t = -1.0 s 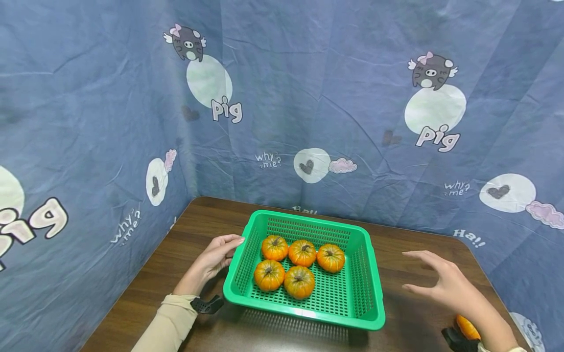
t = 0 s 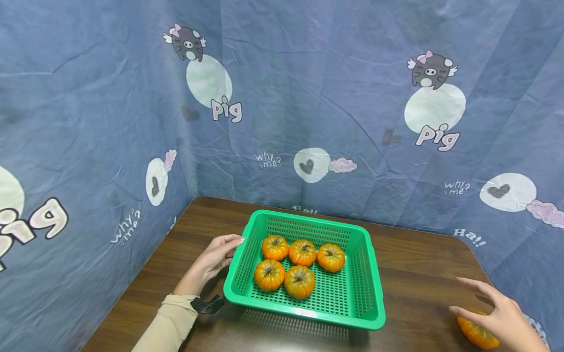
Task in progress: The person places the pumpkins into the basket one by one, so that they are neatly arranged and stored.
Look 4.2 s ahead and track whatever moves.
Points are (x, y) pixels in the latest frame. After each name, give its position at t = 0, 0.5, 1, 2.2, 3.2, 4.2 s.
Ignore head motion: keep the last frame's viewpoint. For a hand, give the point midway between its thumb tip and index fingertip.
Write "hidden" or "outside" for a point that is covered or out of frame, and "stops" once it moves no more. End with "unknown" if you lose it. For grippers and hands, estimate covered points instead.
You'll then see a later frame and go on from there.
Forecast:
small orange pumpkin: (478, 330) (478, 330) (475, 325) (470, 324) (449, 306) (417, 285)
right hand: (443, 290) (455, 304) (460, 314) (460, 314) (438, 299) (407, 280)

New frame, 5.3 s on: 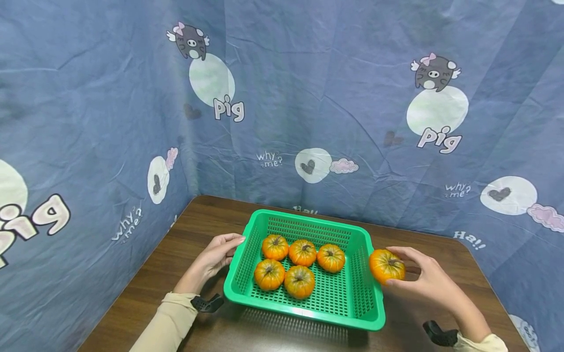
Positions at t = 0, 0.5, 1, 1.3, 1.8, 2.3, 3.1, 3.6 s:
small orange pumpkin: (387, 267) (373, 265) (359, 265) (352, 266) (343, 272) (339, 276) (332, 280) (328, 284)
right hand: (376, 263) (362, 262) (346, 263) (340, 264) (330, 270) (326, 274) (319, 280) (319, 287)

